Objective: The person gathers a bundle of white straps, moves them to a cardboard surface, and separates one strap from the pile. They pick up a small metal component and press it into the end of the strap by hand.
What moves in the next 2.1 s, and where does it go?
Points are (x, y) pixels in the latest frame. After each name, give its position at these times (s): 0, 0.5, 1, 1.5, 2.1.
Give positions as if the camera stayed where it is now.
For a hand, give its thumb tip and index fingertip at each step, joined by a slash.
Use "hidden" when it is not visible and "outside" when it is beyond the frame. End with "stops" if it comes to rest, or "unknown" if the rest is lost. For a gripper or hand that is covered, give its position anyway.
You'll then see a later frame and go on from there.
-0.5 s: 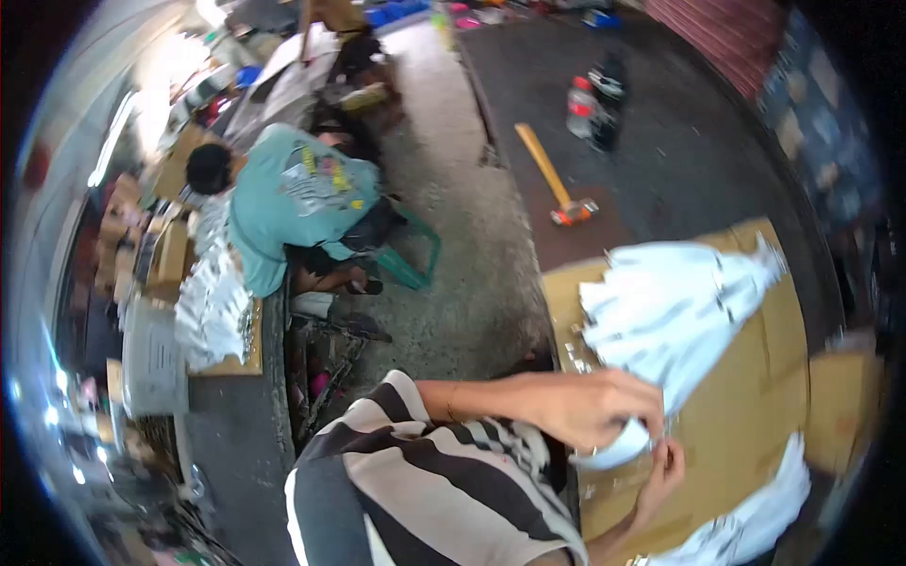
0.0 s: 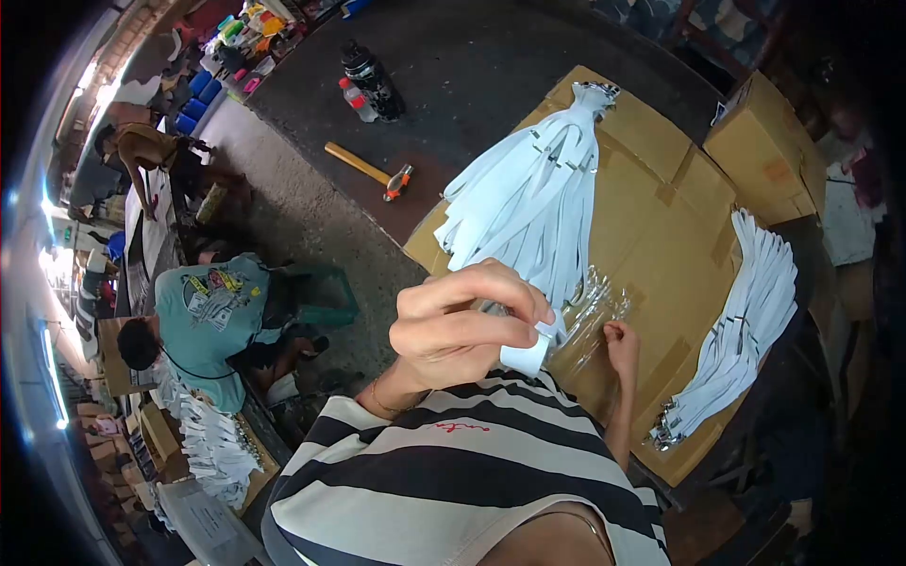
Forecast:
white strap: (525, 350) (568, 350) (627, 337) (656, 368) (651, 394)
left hand: (499, 326)/(531, 329) (582, 326)/(585, 316) (594, 329)/(607, 300) (608, 371)/(616, 342) (610, 406)/(611, 377)
right hand: (608, 327)/(609, 326) (607, 337)/(612, 326) (653, 383)/(653, 372) (685, 427)/(699, 379) (676, 452)/(691, 400)

